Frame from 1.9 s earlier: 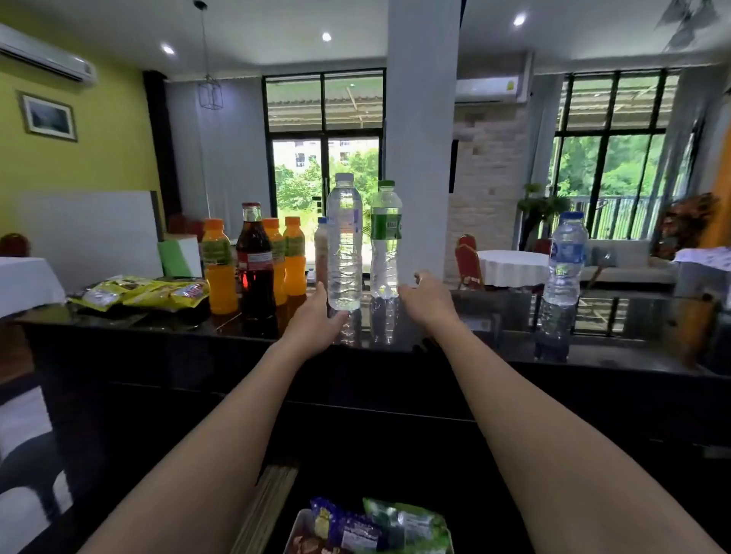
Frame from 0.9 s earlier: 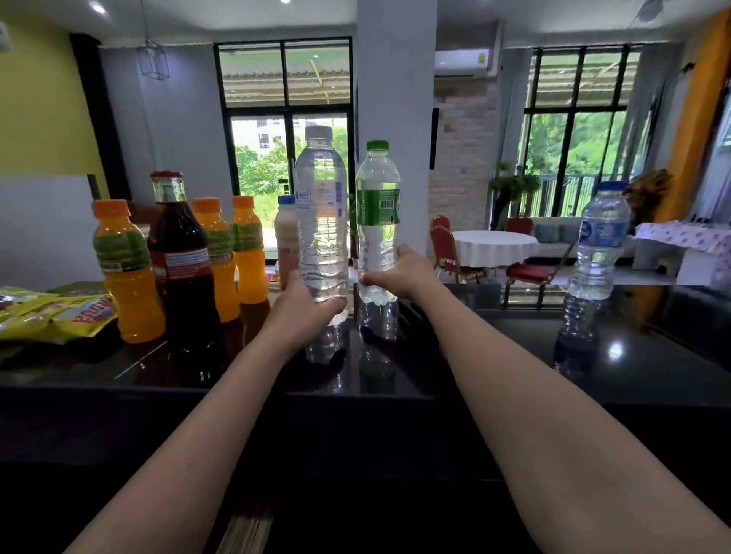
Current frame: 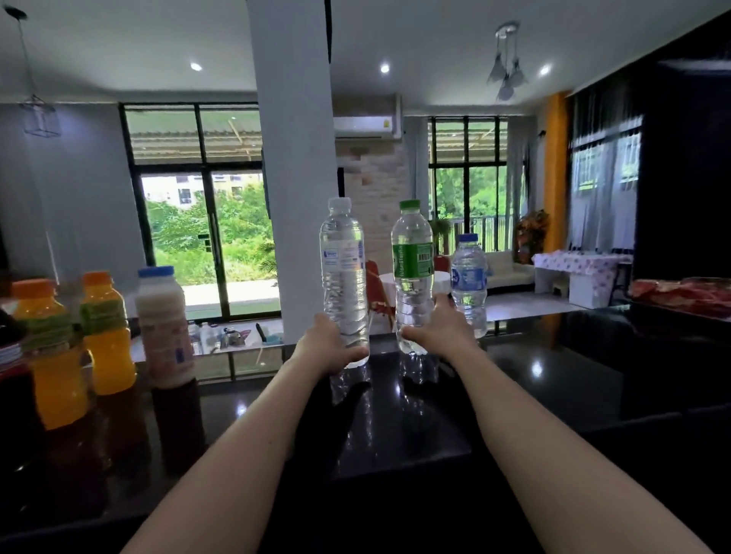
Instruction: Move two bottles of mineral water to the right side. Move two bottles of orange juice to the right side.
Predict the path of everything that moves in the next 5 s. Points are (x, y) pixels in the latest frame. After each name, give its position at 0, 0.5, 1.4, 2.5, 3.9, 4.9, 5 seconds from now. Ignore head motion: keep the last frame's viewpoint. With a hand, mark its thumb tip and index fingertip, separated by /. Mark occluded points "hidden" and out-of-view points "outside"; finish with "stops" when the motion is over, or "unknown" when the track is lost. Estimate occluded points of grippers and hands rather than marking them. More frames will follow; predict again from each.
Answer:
white-capped water bottle: (344, 282) (360, 277) (370, 274) stops
orange juice bottle: (49, 354) (49, 354) (49, 354) (49, 354) (49, 354) (13, 347) (4, 352)
orange juice bottle: (6, 331) (6, 331) (6, 331) (6, 331) (6, 331) (63, 352) (83, 356)
left hand: (368, 349)/(327, 322) (377, 342)/(347, 323) (395, 331)/(356, 314) (384, 333)/(363, 317) outside outside outside
right hand: (399, 332)/(433, 295) (399, 328)/(438, 304) (412, 330)/(442, 308) (416, 329)/(447, 305) (106, 378)/(123, 357) (48, 408)/(86, 376) (71, 413)/(111, 373)

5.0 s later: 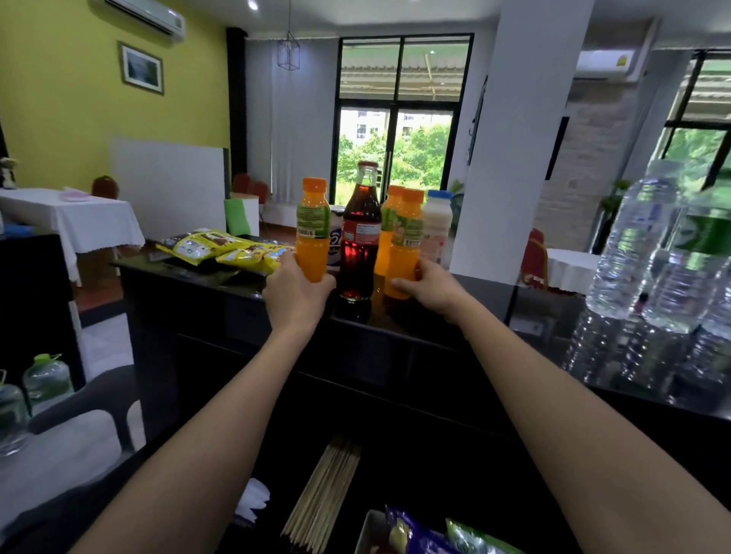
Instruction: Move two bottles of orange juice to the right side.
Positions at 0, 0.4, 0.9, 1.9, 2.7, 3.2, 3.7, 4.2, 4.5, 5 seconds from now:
orange juice bottle: (312, 231) (371, 252) (457, 262) (509, 259) (548, 265) (554, 266) (561, 268) (559, 267) (565, 267) (579, 271)
orange juice bottle: (405, 244) (524, 271) (576, 270) (560, 259) stops
left hand: (329, 270)/(304, 264) (406, 301)/(378, 286) (502, 304)/(465, 280) (544, 310)/(514, 293) (581, 309)/(540, 289) (588, 321)/(554, 285) (583, 324)/(556, 291) (577, 319)/(545, 291) (577, 320)/(549, 293) (568, 321)/(554, 301)
right hand: (389, 280)/(401, 262) (500, 312)/(509, 297) (550, 305)/(572, 292) (576, 331)/(587, 324) (597, 333)/(621, 327) (597, 332)/(619, 327) (596, 332)/(616, 328) stops

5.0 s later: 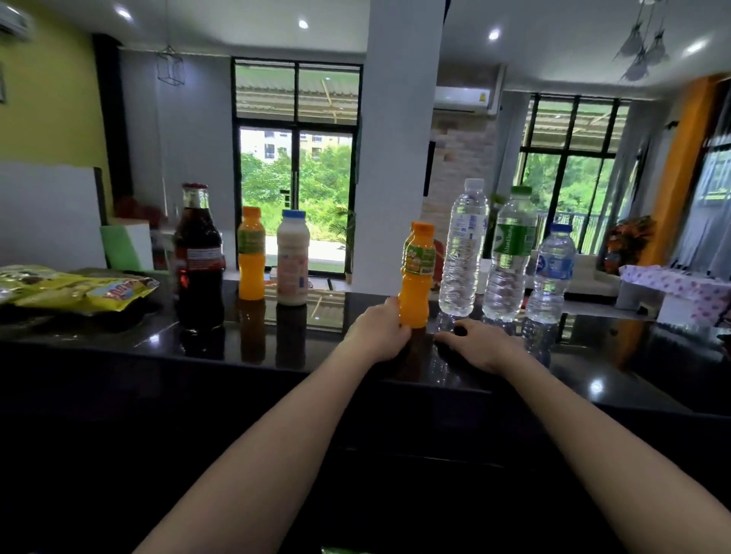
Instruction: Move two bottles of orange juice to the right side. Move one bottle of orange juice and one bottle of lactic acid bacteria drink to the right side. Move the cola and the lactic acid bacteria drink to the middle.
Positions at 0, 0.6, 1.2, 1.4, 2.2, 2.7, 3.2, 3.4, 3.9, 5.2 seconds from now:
orange juice bottle: (251, 254) (251, 254) (248, 246) (252, 247) (314, 281) (424, 288) (422, 282) stops
left hand: (408, 322)/(400, 305) (123, 318)/(114, 312) (139, 317)/(140, 300) (140, 318)/(140, 300) (146, 340)/(140, 328) (322, 336)/(313, 331) (327, 332)/(315, 315) (323, 334)/(311, 316) (203, 309)/(147, 274) (226, 305)/(201, 279)
right hand: (432, 328)/(455, 328) (323, 298)/(332, 324) (230, 264)/(250, 264) (233, 273)/(252, 272) (294, 318)/(306, 305) (406, 323)/(419, 303) (392, 330)/(418, 309) (395, 340)/(425, 308) (317, 327)/(321, 316) (271, 290)/(296, 278)

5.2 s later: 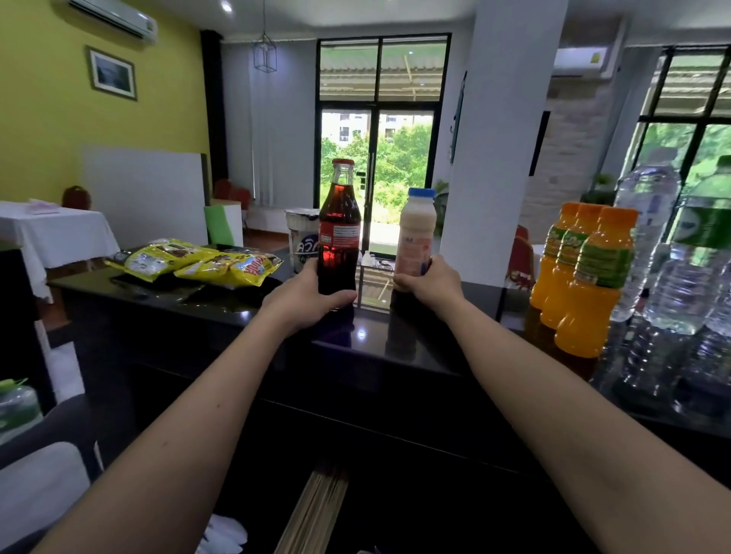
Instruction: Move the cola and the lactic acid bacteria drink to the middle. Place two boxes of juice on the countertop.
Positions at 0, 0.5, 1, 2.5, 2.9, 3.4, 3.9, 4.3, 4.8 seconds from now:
glass cola bottle: (338, 234) (340, 235) (349, 234) (460, 235) stops
blue-capped yogurt drink bottle: (415, 239) (422, 244) (419, 241) (513, 248) stops
pink and white juice box: hidden hidden hidden outside outside outside outside outside (411, 235)
orange drink carton: hidden hidden hidden outside outside outside outside outside (529, 274)
left hand: (357, 290)/(328, 261) (356, 290)/(325, 263) (363, 285)/(333, 265) (465, 316)/(460, 294) outside outside outside outside (453, 202)/(403, 196)
right hand: (394, 277)/(417, 265) (401, 283)/(423, 270) (396, 280)/(420, 267) (482, 321)/(493, 308) outside outside outside outside (545, 274)/(510, 206)

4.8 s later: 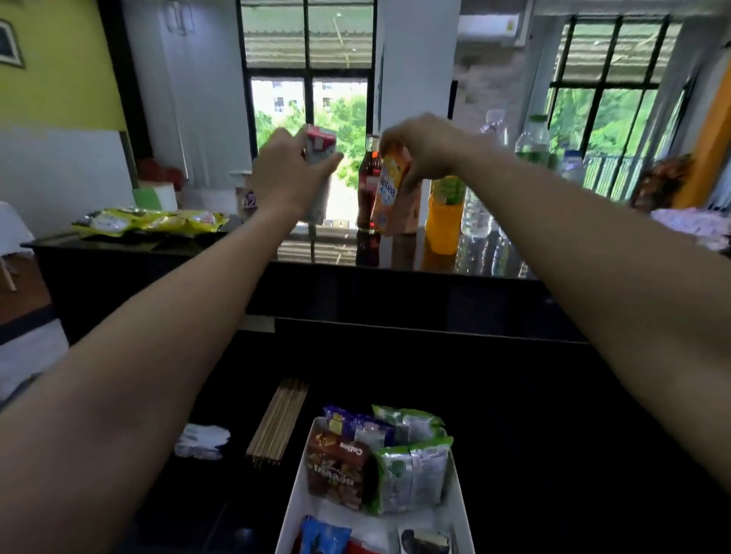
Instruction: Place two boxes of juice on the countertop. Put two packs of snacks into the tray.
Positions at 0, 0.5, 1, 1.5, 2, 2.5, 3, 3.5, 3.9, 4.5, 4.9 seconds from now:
pink and white juice box: (318, 171) (334, 207) (342, 211) (310, 206) (307, 204) (298, 198) stops
orange drink carton: (393, 192) (394, 211) (381, 210) (354, 210) (344, 202) (336, 199) stops
left hand: (338, 147)/(311, 146) (348, 186)/(325, 187) (357, 239)/(346, 220) (326, 227)/(300, 213) (321, 221)/(292, 219) (311, 221)/(285, 209) (313, 218)/(287, 206) (301, 202)/(281, 195) (253, 199)/(220, 178) (253, 201)/(238, 182) (151, 199)/(145, 180)
right hand: (401, 191)/(380, 150) (382, 209)/(378, 170) (370, 213)/(382, 201) (346, 217)/(356, 211) (321, 209)/(369, 187) (319, 218)/(344, 205) (319, 211)/(348, 198) (323, 225)/(345, 211) (293, 238)/(317, 231) (292, 236)/(318, 232) (188, 211)/(212, 194)

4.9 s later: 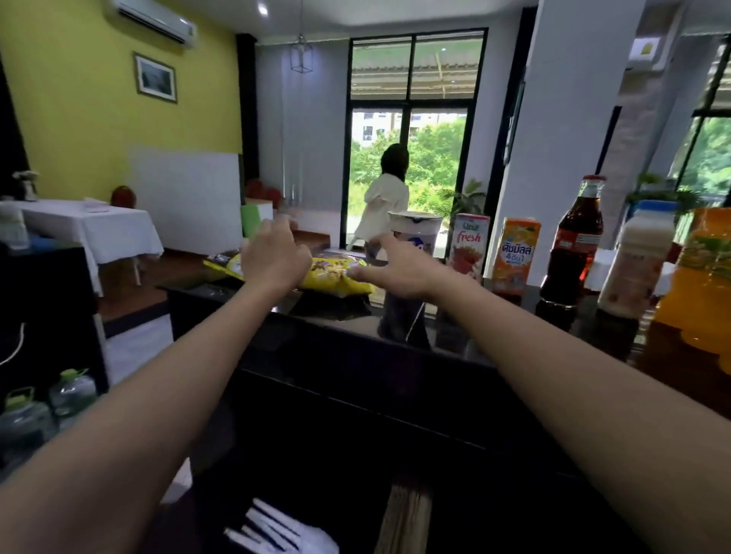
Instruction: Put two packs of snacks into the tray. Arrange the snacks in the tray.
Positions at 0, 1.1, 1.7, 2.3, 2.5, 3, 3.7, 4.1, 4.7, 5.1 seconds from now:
yellow chocolate snack bag: (228, 264) (276, 246) (392, 337) outside outside outside outside outside outside outside
yellow seed snack bag: (333, 275) (373, 269) (729, 455) outside outside outside outside outside outside outside
left hand: (295, 246)/(290, 222) (240, 273)/(248, 267) (441, 518)/(430, 461) outside outside outside outside outside outside outside
right hand: (345, 270)/(367, 245) (396, 286)/(383, 267) outside outside outside outside outside outside outside outside

